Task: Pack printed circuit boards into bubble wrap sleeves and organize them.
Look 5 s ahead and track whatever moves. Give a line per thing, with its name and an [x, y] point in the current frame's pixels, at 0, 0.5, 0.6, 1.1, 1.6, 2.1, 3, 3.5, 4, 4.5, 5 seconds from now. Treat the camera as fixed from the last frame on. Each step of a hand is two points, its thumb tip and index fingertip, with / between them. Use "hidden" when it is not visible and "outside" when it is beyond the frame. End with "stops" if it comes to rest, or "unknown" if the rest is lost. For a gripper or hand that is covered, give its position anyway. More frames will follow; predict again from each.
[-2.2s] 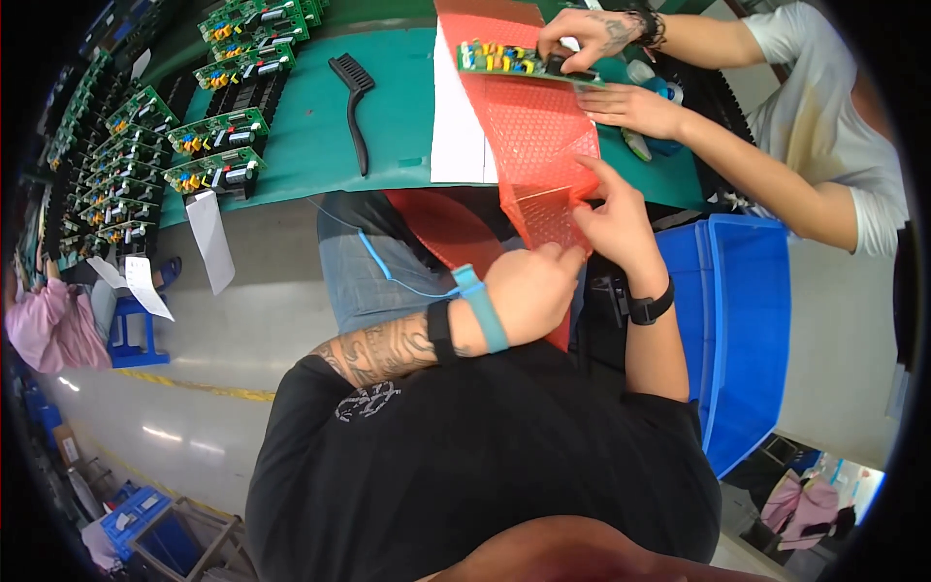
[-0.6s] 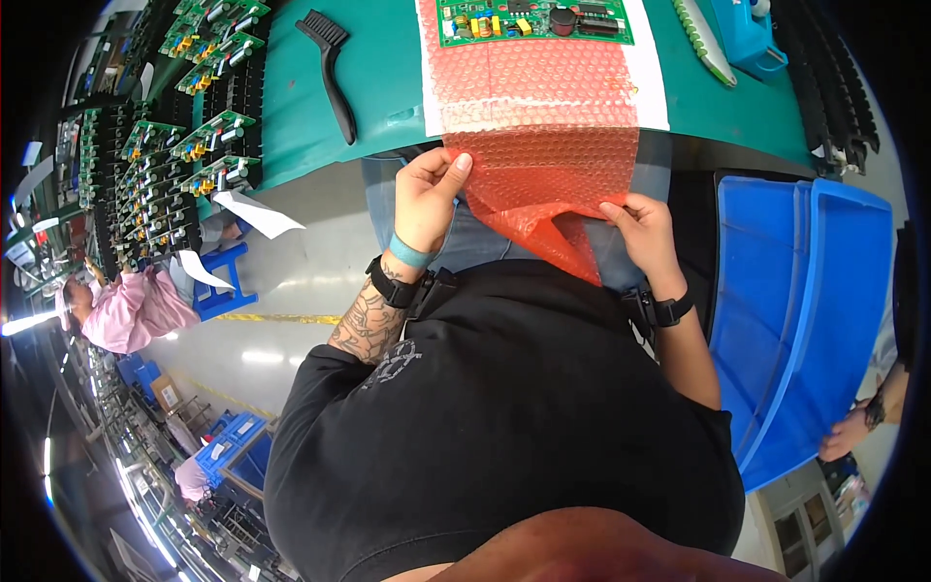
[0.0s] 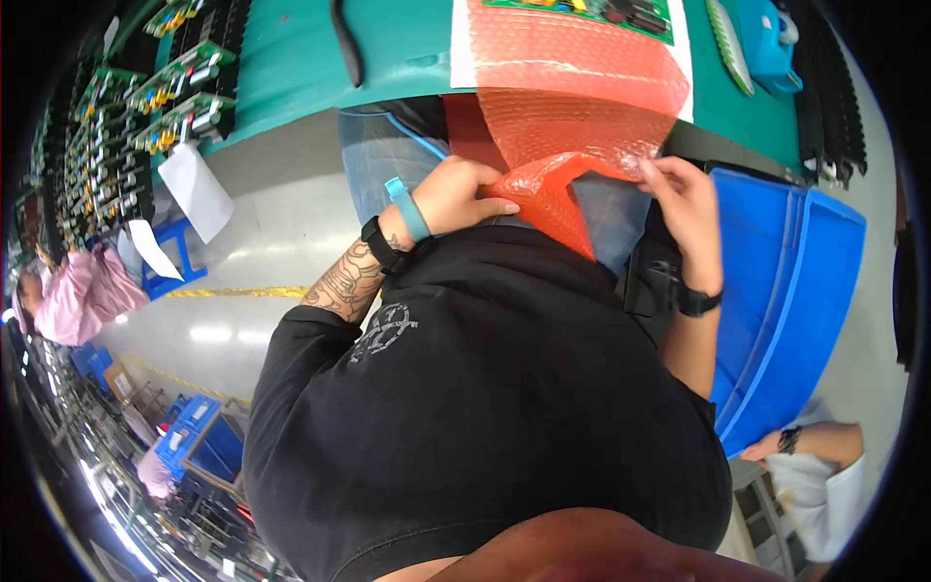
red bubble wrap sheet: [570, 105] [552, 84] [553, 76] [566, 49] [564, 47] [572, 41] [572, 18] [555, 40] [560, 37] [574, 38] [562, 40]
green printed circuit board: [582, 9] outside outside outside outside outside outside outside outside outside outside
left hand: [508, 213]/[504, 194] [471, 208]/[450, 195] [455, 207]/[445, 180] [508, 195]/[513, 170] [515, 138]/[527, 94] [531, 128]/[553, 78] [515, 87]/[534, 34] outside outside outside outside
right hand: [643, 167]/[642, 168] [598, 22]/outside [599, 21]/outside [595, 22]/outside [626, 22]/outside outside outside outside outside outside outside

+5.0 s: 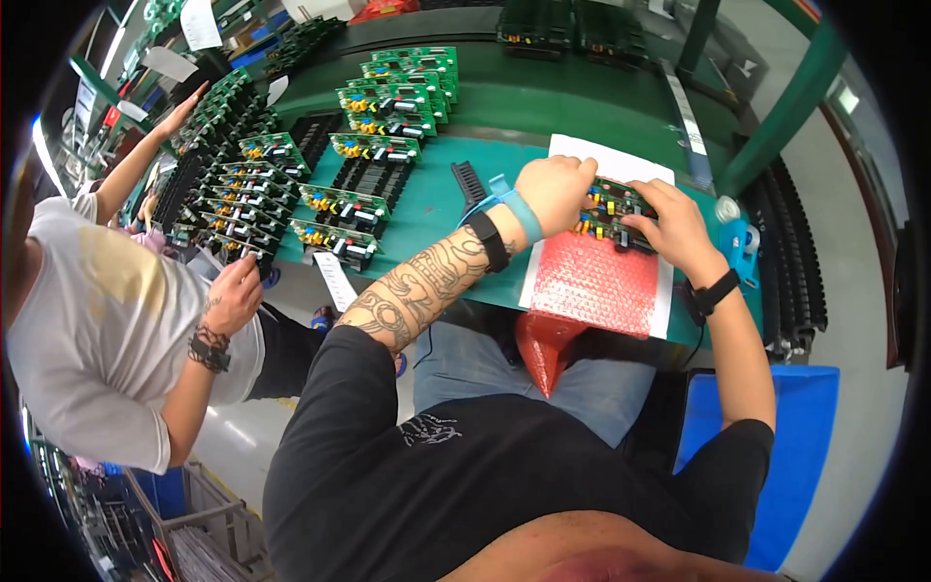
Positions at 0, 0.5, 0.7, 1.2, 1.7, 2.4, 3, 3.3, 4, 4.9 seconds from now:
red bubble wrap sheet: [594, 279] [598, 287] [602, 288] [608, 291] [610, 294] [617, 288] [618, 281] [627, 286] [618, 270] [629, 278]
left hand: [589, 205]/[583, 183] [574, 264]/[581, 259] [570, 294]/[578, 285] [570, 278]/[579, 257] [579, 255]/[599, 205] [603, 239]/[592, 200] [601, 237]/[591, 198] [615, 250]/[605, 206] [605, 225]/[590, 184] [597, 233]/[584, 208]
right hand: [630, 224]/[636, 191] [630, 273]/[634, 258] [629, 292]/[632, 276] [638, 271]/[639, 233] [642, 264]/[647, 217] [655, 243]/[656, 203] [647, 255]/[667, 212] [662, 256]/[685, 214] [655, 220]/[669, 190] [672, 240]/[689, 204]

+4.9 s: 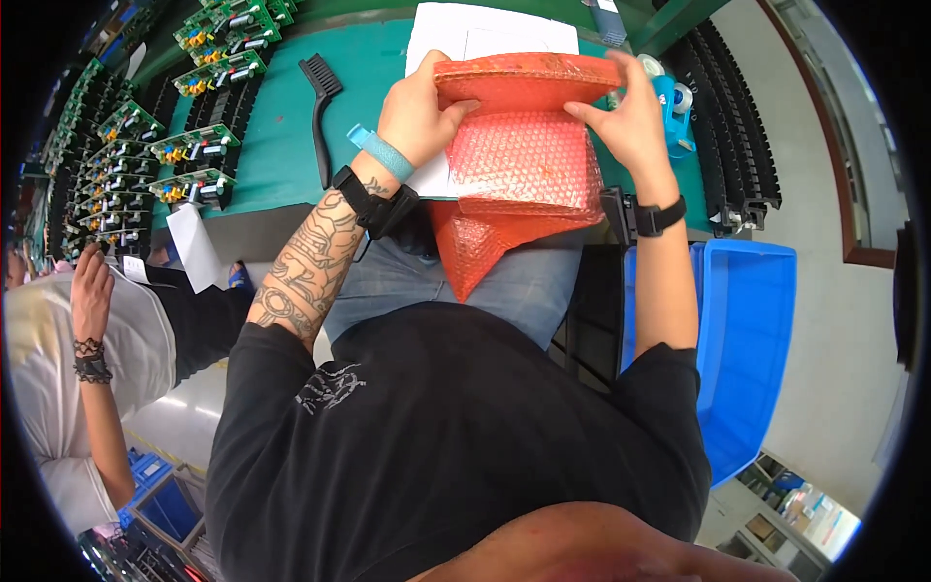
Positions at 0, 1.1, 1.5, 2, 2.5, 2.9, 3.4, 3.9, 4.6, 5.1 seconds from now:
red bubble wrap sheet: [524, 148] [483, 171] [473, 165] [482, 173] [505, 133] [492, 156] [498, 146] [501, 150] [486, 143] [494, 141]
left hand: [474, 102]/[452, 76] [460, 213]/[449, 204] [434, 264]/[411, 248] [469, 334]/[483, 312] [458, 237]/[461, 222] [427, 271]/[434, 251] [195, 212]/[188, 167] [306, 198]/[311, 175] [458, 195]/[470, 167] [439, 77]/[464, 47]
right hand: [575, 101]/[593, 60] [527, 111]/[501, 87] [536, 88]/[520, 63] [519, 92]/[508, 73] [537, 114]/[516, 51] [541, 130]/[524, 54] [535, 132]/[519, 53] [535, 140]/[524, 62] [526, 129]/[509, 62] [526, 115]/[506, 70]

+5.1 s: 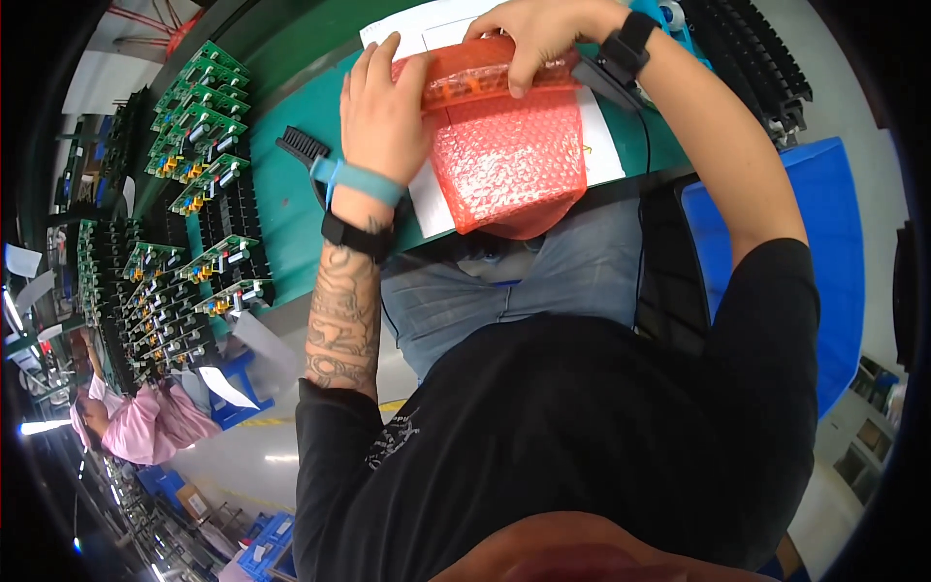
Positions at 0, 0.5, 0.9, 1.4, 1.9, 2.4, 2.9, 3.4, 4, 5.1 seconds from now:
red bubble wrap sheet: [503, 138] [495, 114] [502, 113] [503, 115] [503, 110] [507, 107] [507, 105] [502, 130] stops
left hand: [416, 97]/[424, 56] [427, 24]/[418, 11] [443, 32]/outside [424, 2]/outside [447, 25]/outside [454, 12]/outside [442, 15]/outside [447, 77]/[442, 25] [458, 105]/[457, 82] [464, 187]/[432, 135]
right hand: [523, 99]/[481, 57] outside [508, 6]/outside [527, 10]/outside [517, 17]/outside [525, 18]/outside [524, 10]/outside [537, 46]/[498, 23] [557, 86]/[506, 51] [553, 104]/[511, 64]

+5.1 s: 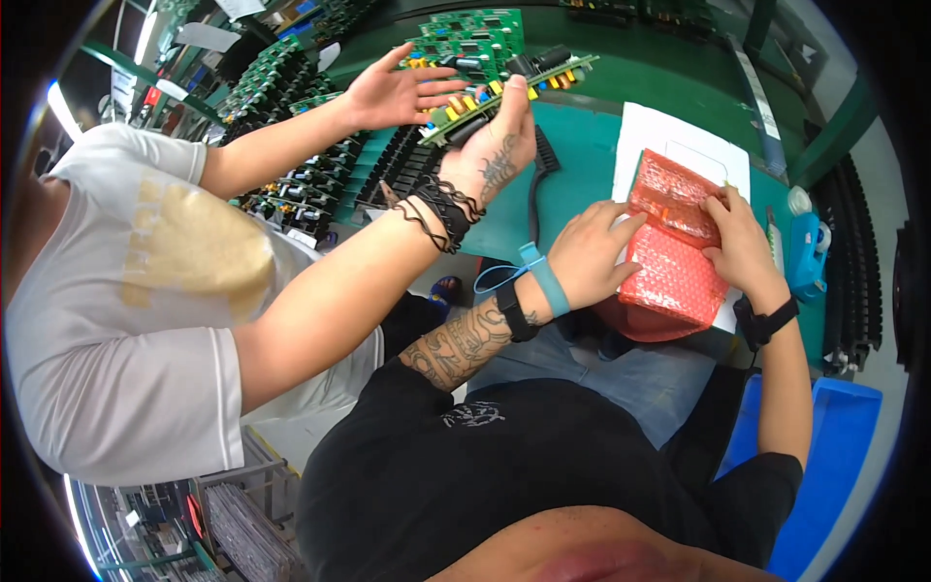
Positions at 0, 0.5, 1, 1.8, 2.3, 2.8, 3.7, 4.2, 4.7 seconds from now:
left hand: [637, 267]/[644, 217] [625, 276]/[634, 244] [623, 275]/[638, 262] [621, 301]/[594, 302] [636, 308]/[617, 288] [621, 305]/[617, 304] [602, 340]/[597, 337] [600, 348]/[587, 347] [598, 335]/[595, 330]
right hand: [716, 253]/[710, 207] [712, 256]/[705, 209] [712, 240]/[707, 192] [713, 245]/[711, 198] [716, 242]/[715, 196] [716, 239]/[715, 192] [715, 242]/[696, 176] stops

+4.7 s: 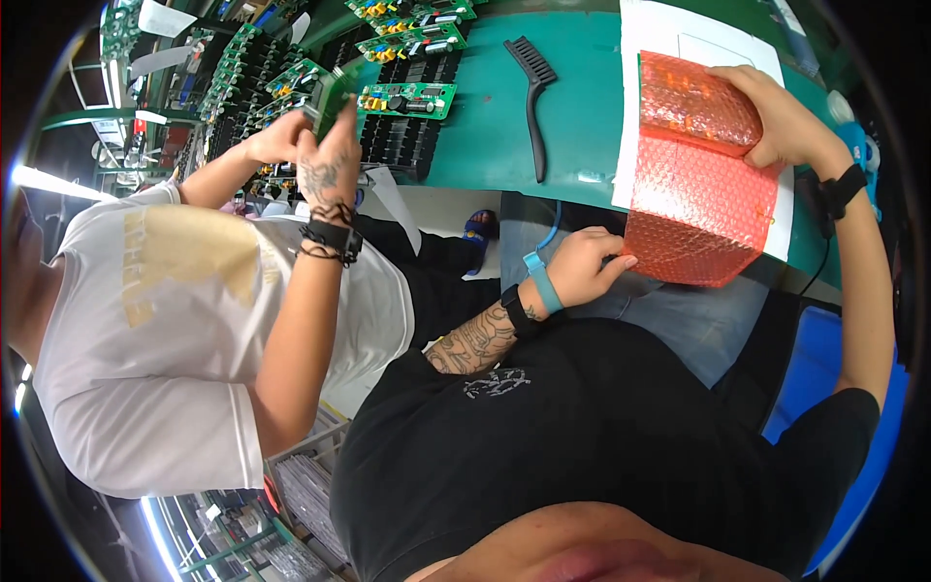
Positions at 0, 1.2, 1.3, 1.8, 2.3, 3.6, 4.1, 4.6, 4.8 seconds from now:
red bubble wrap sheet: [701, 175] [706, 166] [707, 163] [717, 163] [710, 158] [714, 161] [712, 156] stops
left hand: [634, 262]/[630, 256] [684, 180]/[685, 140] [688, 191]/[693, 148] [690, 189]/[692, 143] [692, 190]/[688, 153] [689, 198]/[696, 143] [687, 192]/[690, 144] stops
right hand: [762, 159]/[714, 74] [750, 148]/[709, 68] [752, 149]/[708, 69] [742, 148]/[699, 59] [711, 143]/[665, 61] [727, 143]/[706, 65] [727, 142]/[712, 62] [726, 154]/[695, 62] [729, 151]/[696, 63]

